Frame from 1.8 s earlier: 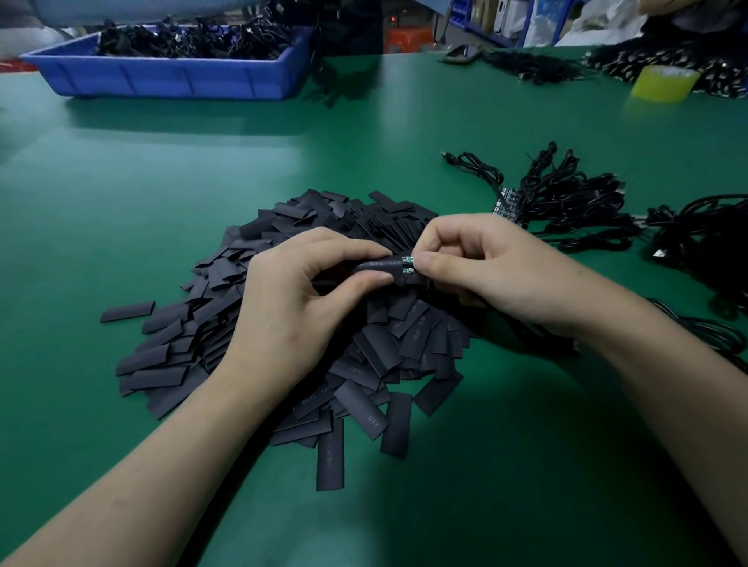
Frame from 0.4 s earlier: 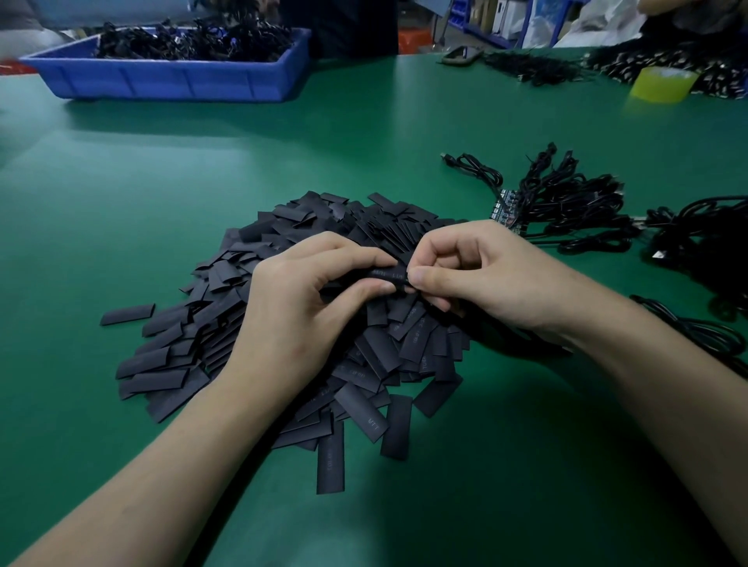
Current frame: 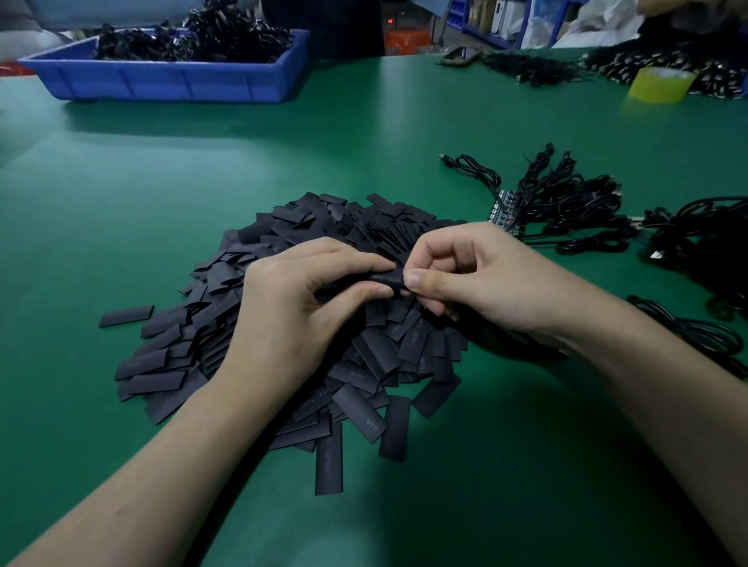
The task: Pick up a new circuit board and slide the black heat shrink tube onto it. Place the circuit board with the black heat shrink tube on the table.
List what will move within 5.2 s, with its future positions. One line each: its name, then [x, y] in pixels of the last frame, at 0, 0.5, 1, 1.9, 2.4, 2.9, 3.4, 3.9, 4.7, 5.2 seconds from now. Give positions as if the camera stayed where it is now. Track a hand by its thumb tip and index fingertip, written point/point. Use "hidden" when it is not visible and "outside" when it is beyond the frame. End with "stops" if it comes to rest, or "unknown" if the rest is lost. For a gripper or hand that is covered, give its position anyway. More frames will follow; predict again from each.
small circuit board with USB cable: [406, 278] [489, 331] [485, 344] [418, 167] [365, 177] stops
black heat shrink tube: [383, 278] [379, 251] [374, 247] [330, 145] [307, 179] stops
small circuit board with USB cable: hidden hidden hidden [519, 259] [519, 259] [519, 263] [406, 220] [402, 244] [395, 244] [395, 264]
black heat shrink tube: hidden hidden hidden hidden hidden hidden hidden [381, 272] [363, 256] [368, 268]
left hand: [384, 283]/[381, 261] [372, 260]/[353, 227] [390, 268]/[361, 223] [386, 267]/[364, 233] [390, 270]/[370, 238] [414, 298]/[403, 284] [413, 304]/[401, 300] [365, 265]/[370, 282] [370, 266]/[368, 243] [371, 277]/[373, 254]
right hand: [404, 281]/[414, 295] [405, 265]/[412, 282] [401, 262]/[407, 281] [379, 139]/[352, 148] [431, 179]/[430, 181] [518, 274]/[538, 277] [407, 231]/[408, 234] [390, 266]/[407, 277] [409, 240]/[408, 251] [404, 257]/[409, 270]

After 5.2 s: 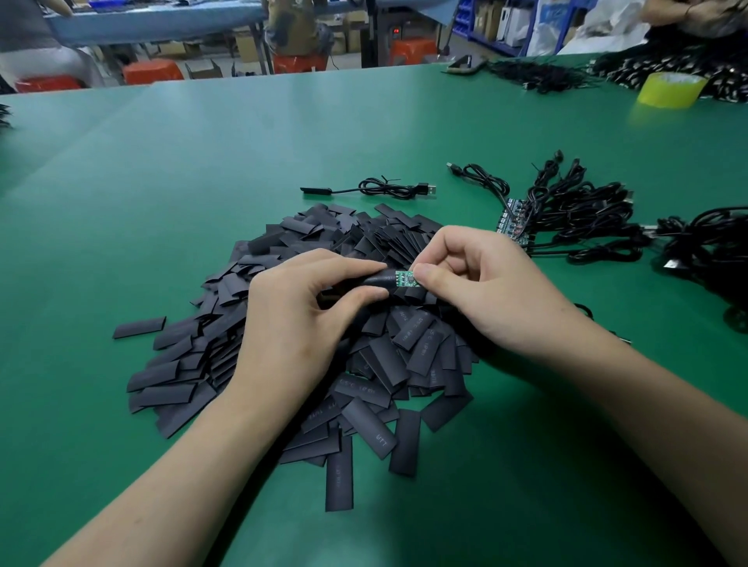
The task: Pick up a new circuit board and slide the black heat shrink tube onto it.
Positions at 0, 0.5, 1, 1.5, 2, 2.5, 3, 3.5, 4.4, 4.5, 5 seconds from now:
small circuit board with USB cable: [406, 278] [411, 286] [414, 290] [411, 289] [402, 270] [397, 280] [393, 272] [386, 273] [388, 265] [391, 267] [401, 251]
black heat shrink tube: [378, 279] [383, 286] [389, 291] [385, 291] [374, 274] [370, 282] [365, 271] [360, 276] [362, 268] [365, 269] [368, 249]
left hand: [380, 289]/[382, 265] [389, 294]/[390, 270] [394, 299]/[395, 274] [400, 293]/[402, 272] [389, 284]/[389, 264] [390, 287]/[392, 267] [381, 276]/[386, 268] [387, 284]/[392, 265] [382, 280]/[388, 256] [384, 282]/[389, 259] [365, 259]/[352, 234]
right hand: [413, 269]/[419, 281] [415, 276]/[421, 286] [415, 277]/[421, 288] [414, 278]/[410, 271] [420, 274]/[422, 272] [413, 279]/[411, 280] [416, 275]/[410, 271] [418, 271]/[411, 266] [406, 276]/[409, 269] [404, 279]/[405, 274] [412, 269]/[410, 260]

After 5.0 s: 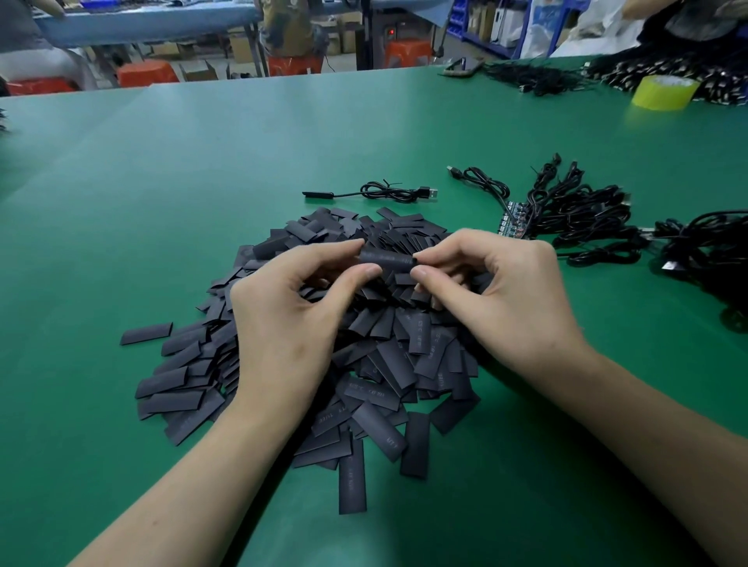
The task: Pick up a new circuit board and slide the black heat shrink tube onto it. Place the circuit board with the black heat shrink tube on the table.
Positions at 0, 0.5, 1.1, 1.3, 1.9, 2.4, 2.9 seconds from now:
small circuit board with USB cable: [416, 261] [424, 251] [350, 129] [362, 188] [393, 187] stops
black heat shrink tube: [386, 260] [397, 245] [328, 135] [322, 195] [324, 202] stops
circuit board panel with USB cables: [513, 220] [513, 220] [513, 220] [513, 220] [513, 220] [548, 234] [551, 238]
left hand: [373, 265]/[360, 240] [391, 280]/[377, 228] [402, 284]/[398, 242] [401, 281]/[398, 243] [405, 292]/[407, 253] stops
right hand: [419, 274]/[417, 266] [429, 264]/[429, 257] [353, 133]/[357, 129] [340, 169]/[340, 151] [509, 249]/[511, 209] [521, 261]/[497, 204] [542, 204]/[543, 215]

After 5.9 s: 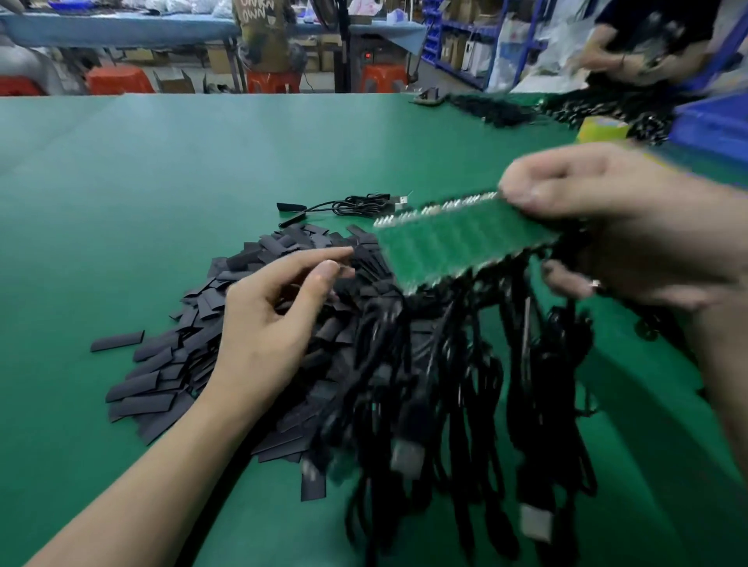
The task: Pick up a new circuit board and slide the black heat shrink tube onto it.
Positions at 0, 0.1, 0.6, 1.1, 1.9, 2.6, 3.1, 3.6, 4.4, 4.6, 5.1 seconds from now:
circuit board panel with USB cables: [465, 241] [414, 280] [396, 271] [574, 283] [406, 275] [430, 269] [399, 322] [397, 322] [454, 299] [501, 379] [501, 379]
small circuit board with USB cable: hidden hidden hidden hidden hidden hidden hidden [369, 319] [348, 291] [344, 279] [407, 194]
left hand: [329, 263]/[353, 259] [328, 263]/[354, 304] [334, 261]/[375, 298] [401, 341]/[407, 297] [368, 278]/[375, 307] [372, 284]/[376, 334] [393, 304]/[378, 325] [375, 310]/[373, 326] [358, 276]/[357, 294] [344, 268]/[347, 282] [337, 300]/[352, 282]
right hand: [524, 221]/[524, 226] [441, 272]/[460, 274] [415, 246]/[432, 255] [411, 162]/[477, 224] [434, 186]/[366, 249] [432, 256]/[447, 278] [386, 309]/[390, 323] [380, 312]/[385, 322] [447, 282]/[453, 297] [393, 246]/[391, 270] [417, 211]/[423, 242]

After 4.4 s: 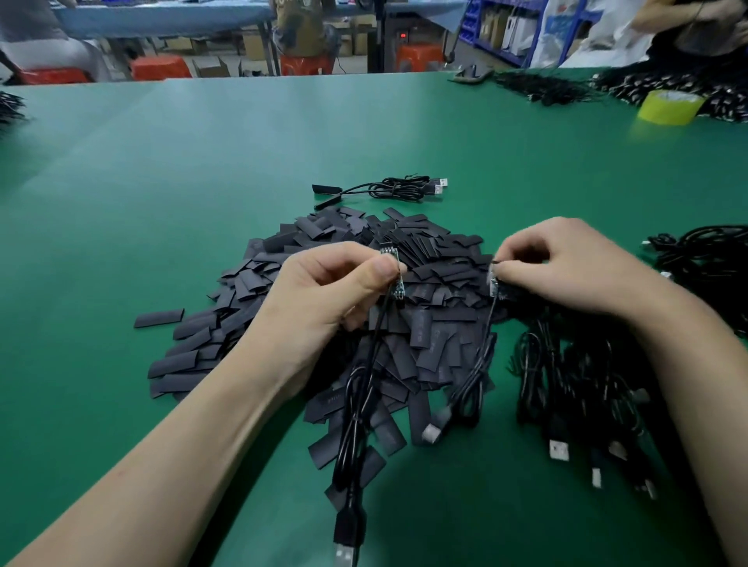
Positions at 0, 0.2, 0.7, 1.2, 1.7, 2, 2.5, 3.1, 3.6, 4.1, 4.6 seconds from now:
circuit board panel with USB cables: [508, 286] [560, 377] stops
small circuit board with USB cable: [394, 274] [386, 261] [453, 169] [414, 240] [412, 242] [421, 231] [405, 260] [412, 266] [426, 276] [413, 277] [412, 277]
black heat shrink tube: hidden hidden hidden hidden [398, 280] [392, 281] [374, 266] [382, 269] [403, 277] [387, 275] [389, 279]
left hand: [405, 258]/[403, 277] [390, 249]/[392, 264] [376, 285]/[392, 266] [383, 279]/[387, 279] [395, 281]/[404, 271] [397, 290]/[394, 267] [382, 274]/[381, 254] [387, 283]/[389, 254] [411, 286]/[411, 262] [395, 285]/[396, 265] [396, 284]/[394, 266]
right hand: [495, 269]/[501, 285] [442, 227]/[437, 254] [470, 188]/[478, 223] [401, 270]/[432, 291] [408, 277]/[425, 294] [418, 245]/[423, 285] [420, 264]/[443, 310] [422, 269]/[456, 311] [424, 275]/[436, 318] [420, 280]/[421, 302] [414, 282]/[414, 297]

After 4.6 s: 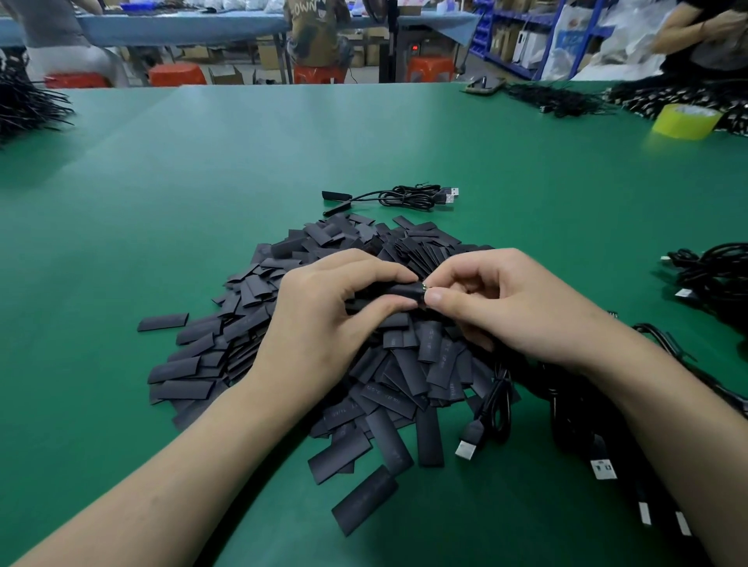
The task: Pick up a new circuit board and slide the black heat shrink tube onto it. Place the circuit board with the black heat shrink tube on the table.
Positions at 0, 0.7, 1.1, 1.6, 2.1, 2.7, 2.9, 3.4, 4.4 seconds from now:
circuit board panel with USB cables: [579, 403] [579, 403] [579, 403] [579, 403] [579, 403] [579, 403] [534, 305] [463, 306] [453, 332]
small circuit board with USB cable: [425, 289] [429, 297] [437, 280] [452, 257] [386, 168] [405, 214] stops
black heat shrink tube: [402, 291] [409, 297] [407, 268] [420, 243] [359, 167] [336, 198] stops
left hand: [407, 295]/[405, 276] [412, 301]/[411, 282] [394, 275]/[383, 248] [399, 277]/[388, 240] [409, 290]/[404, 265] [413, 294]/[410, 276] [414, 295]/[411, 276] [429, 302]/[434, 303] [430, 319]/[434, 320]
right hand: [425, 293]/[425, 309] [428, 295]/[435, 313] [435, 279]/[434, 300] [455, 260]/[454, 282] [392, 161]/[386, 167] [506, 294]/[526, 283] [504, 308]/[549, 308] [438, 323]/[453, 317] [442, 307]/[449, 326]

